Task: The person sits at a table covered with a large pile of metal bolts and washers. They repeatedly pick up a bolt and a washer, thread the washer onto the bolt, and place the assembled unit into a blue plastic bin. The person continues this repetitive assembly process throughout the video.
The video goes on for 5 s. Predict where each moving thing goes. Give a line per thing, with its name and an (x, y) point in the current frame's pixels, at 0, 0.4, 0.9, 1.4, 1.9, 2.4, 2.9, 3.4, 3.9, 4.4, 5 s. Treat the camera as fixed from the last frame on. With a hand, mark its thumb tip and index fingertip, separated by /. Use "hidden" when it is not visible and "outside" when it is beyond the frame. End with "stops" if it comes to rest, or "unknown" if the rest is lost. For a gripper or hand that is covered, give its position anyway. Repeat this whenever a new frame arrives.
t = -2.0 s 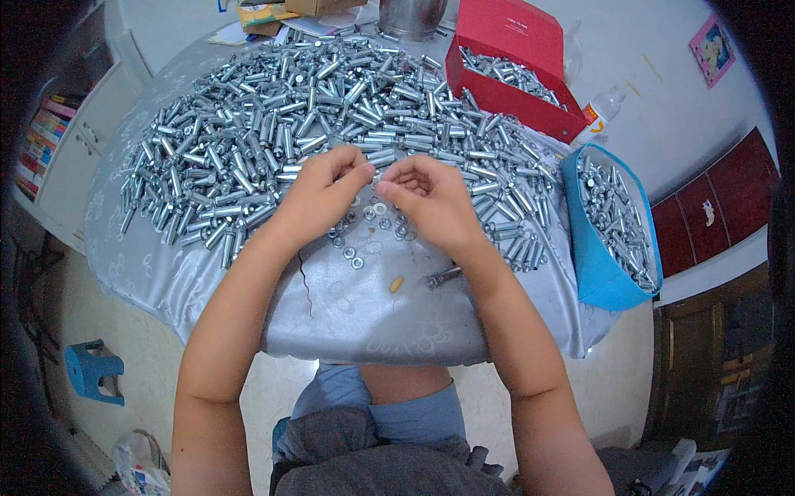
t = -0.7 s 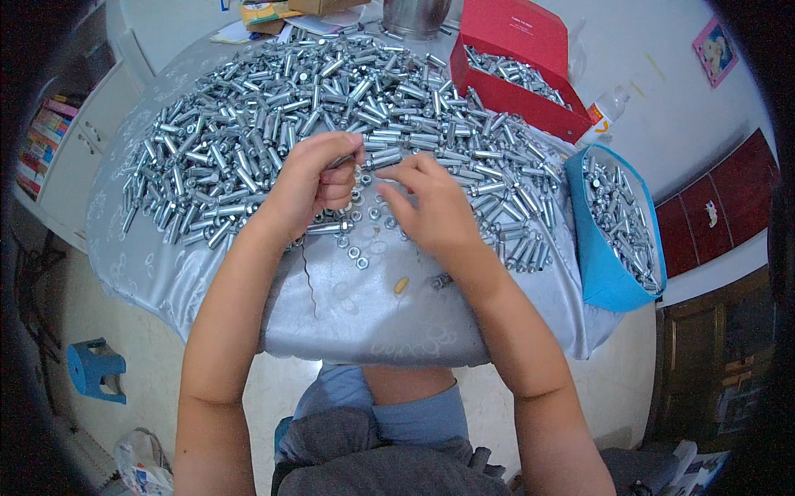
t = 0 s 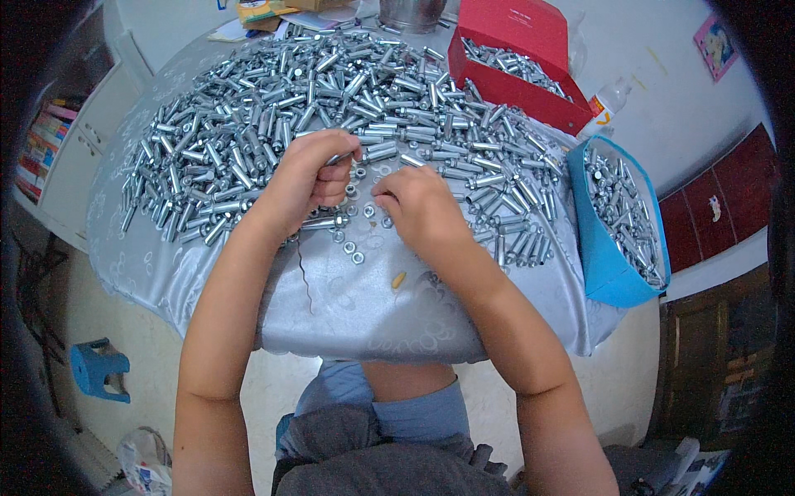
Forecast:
steel expansion bolt: (338, 159) (355, 169) (352, 176) (353, 176) (353, 172) (357, 180) (350, 182) (353, 178) (354, 176) (357, 179) (361, 183)
small steel lock washer: (376, 201) (380, 167) (374, 176) (374, 172) (372, 175) (369, 178) (366, 180) (366, 178) (366, 175) (369, 179) (373, 184)
steel hex nut: hidden (400, 198) (400, 198) (402, 194) (404, 191) (381, 174) (374, 181) (372, 178) (374, 175) (378, 180) (379, 185)
left hand: (352, 139)/(353, 159) (369, 160)/(364, 174) (367, 164)/(356, 182) (369, 159)/(363, 176) (372, 154)/(358, 176) (372, 160)/(362, 181) (365, 146)/(368, 176) (363, 133)/(375, 158) (362, 133)/(369, 159) (369, 138)/(372, 162) (372, 142)/(376, 162)
right hand: (381, 201)/(383, 191) (388, 162)/(388, 147) (380, 173)/(377, 160) (371, 182)/(371, 163) (406, 196)/(414, 189) (385, 176)/(384, 166) (381, 181)/(375, 175) (381, 179)/(371, 168) (381, 199)/(388, 175) stops

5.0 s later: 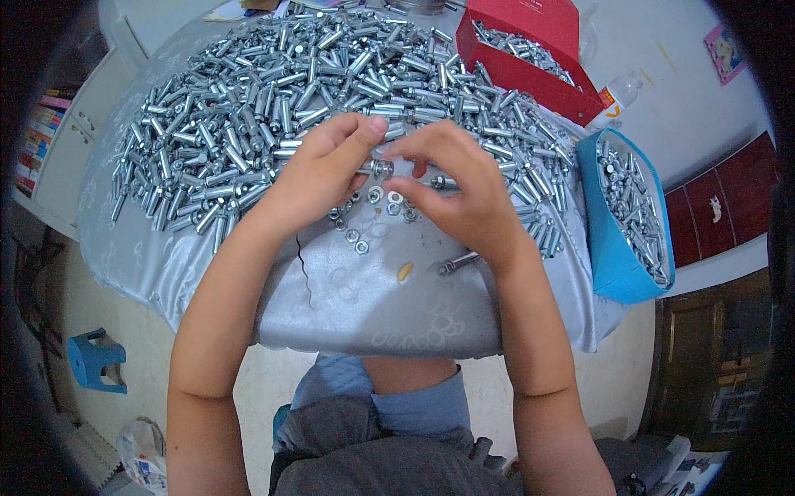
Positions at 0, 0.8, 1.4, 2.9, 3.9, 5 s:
steel expansion bolt: (366, 166) (368, 172) (359, 173) (352, 180) hidden hidden
steel bolt sleeve: hidden hidden hidden (499, 242) (478, 242) (459, 185)
left hand: (381, 121)/(383, 143) (387, 129)/(391, 149) (386, 132)/(388, 151) (318, 164)/(382, 176) (198, 105)/(193, 100) (268, 85)/(256, 80)
right hand: (393, 187)/(399, 157) (386, 180)/(397, 177) (373, 186)/(397, 203) (537, 111)/(537, 120) (494, 247)/(493, 230) (454, 197)/(450, 183)

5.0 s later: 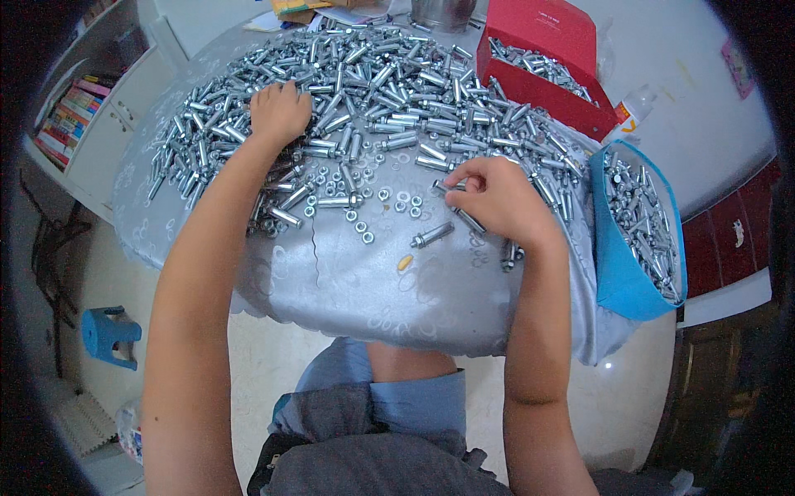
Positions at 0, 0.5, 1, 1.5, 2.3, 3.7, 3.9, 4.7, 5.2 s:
steel expansion bolt: hidden hidden hidden (288, 75) (417, 149) (398, 152) (390, 137) (397, 156) (391, 156)
steel bolt sleeve: (457, 186) (457, 178) (458, 176) (454, 176) (439, 151) hidden hidden hidden (385, 158)
flat steel washer: (402, 196) (402, 196) (402, 196) (402, 196) (402, 196) (402, 196) (402, 196) (414, 156) (406, 150)
left hand: (300, 94)/(289, 88) (284, 86)/(281, 87) (270, 80)/(284, 75) (275, 83)/(291, 71) (414, 145)/(419, 151) (417, 130)/(414, 152) (403, 118)/(403, 142) (415, 136)/(403, 159) (411, 125)/(401, 157)
right hand: (458, 200)/(457, 188) (460, 193)/(462, 179) (461, 190)/(463, 176) (455, 189)/(454, 175) (445, 157)/(441, 143) (416, 170)/(421, 142) (415, 198)/(418, 185) (418, 161)/(420, 153) (412, 155)/(415, 146)

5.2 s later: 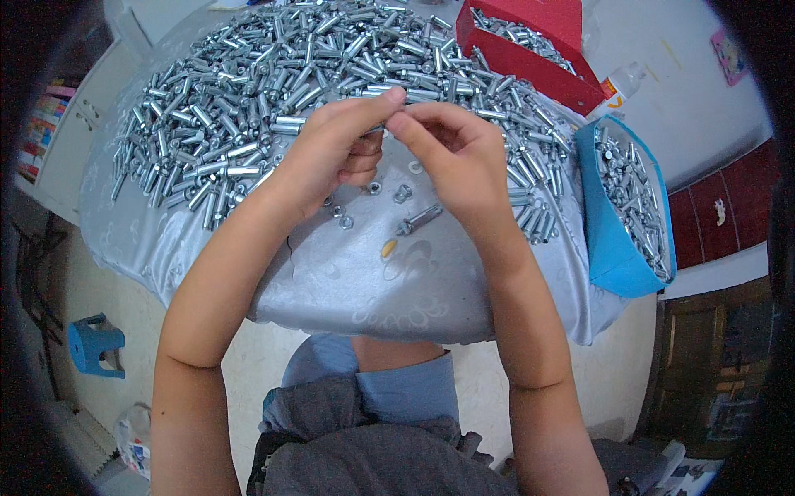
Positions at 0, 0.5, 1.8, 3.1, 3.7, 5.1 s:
steel expansion bolt: (370, 129) (358, 105) (366, 116) (369, 126) (360, 119) (376, 128)
steel bolt sleeve: (368, 130) hidden hidden hidden (354, 121) (373, 128)
small steel lock washer: hidden hidden (390, 156) (389, 118) (386, 119) (390, 127)
steel hex nut: (405, 190) (405, 190) (405, 190) (405, 190) (405, 188) (399, 127)
left hand: (394, 94)/(381, 130) (373, 75)/(371, 107) (382, 89)/(376, 118) (388, 98)/(386, 127) (374, 96)/(382, 124) (392, 93)/(390, 122)
right hand: (395, 127)/(397, 118) (399, 152)/(392, 142) (395, 160)/(399, 147) (397, 129)/(399, 114) (421, 199)/(414, 175) (405, 139)/(412, 127)

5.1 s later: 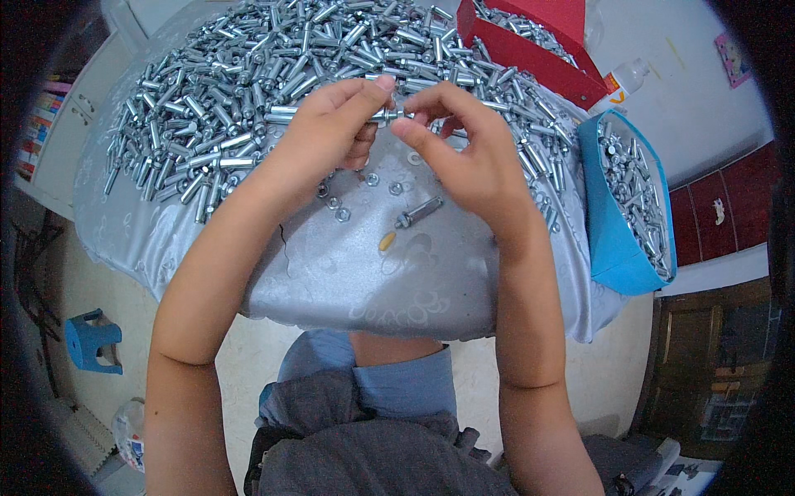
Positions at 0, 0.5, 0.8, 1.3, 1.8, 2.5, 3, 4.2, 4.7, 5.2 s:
steel expansion bolt: (375, 117) (376, 108) (379, 117) (377, 119) (377, 124) (382, 103) (354, 299) hidden hidden hidden
steel bolt sleeve: (371, 117) (372, 108) (376, 117) (374, 119) (375, 114) (377, 106) (350, 294) hidden hidden hidden
flat steel washer: (386, 115) (386, 107) (390, 116) (388, 118) hidden hidden (369, 314) hidden hidden hidden
steel hex nut: (400, 114) (401, 107) (405, 117) (398, 119) (395, 116) (400, 97) (370, 319) hidden hidden hidden
left hand: (392, 80)/(389, 110) (385, 74)/(384, 99) (392, 82)/(389, 107) (393, 83)/(389, 110) (392, 91)/(392, 112) (383, 90)/(387, 120) (360, 327)/(347, 313) (231, 42)/(288, 32) (276, 34)/(279, 37) (265, 80)/(266, 66)
right hand: (405, 128)/(412, 116) (410, 122)/(423, 111) (409, 141)/(420, 123) (407, 130)/(418, 120) (395, 125)/(401, 137) (456, 71)/(414, 124) (593, 97)/(593, 106) (557, 90)/(559, 101) (459, 91)/(455, 87) (388, 111)/(387, 101)

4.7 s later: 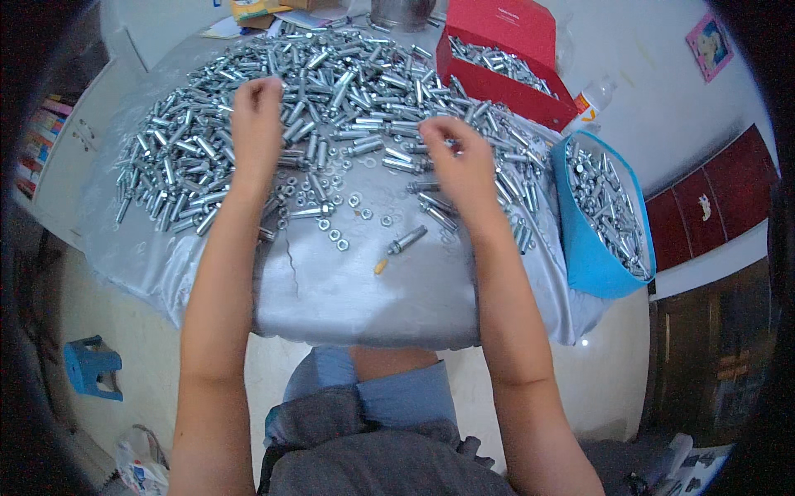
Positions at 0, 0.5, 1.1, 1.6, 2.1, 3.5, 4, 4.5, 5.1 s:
steel expansion bolt: hidden hidden hidden hidden hidden (280, 90) (344, 81) (372, 132) (357, 139)
steel bolt sleeve: hidden hidden hidden hidden hidden (383, 170) (413, 124) (397, 125) (371, 138)
left hand: (275, 85)/(278, 87) (265, 126)/(265, 113) (272, 137)/(273, 112) (266, 121)/(269, 105) (228, 104)/(232, 97) (286, 92)/(282, 85) (333, 89)/(342, 88) (375, 125)/(380, 133) (361, 103)/(373, 136)
right hand: (435, 133)/(432, 129) (375, 153)/(374, 143) (383, 178)/(381, 159) (383, 181)/(382, 161) (385, 183)/(383, 164) (380, 179)/(380, 165) (406, 132)/(410, 119) (403, 125)/(401, 106) (374, 146)/(374, 120)

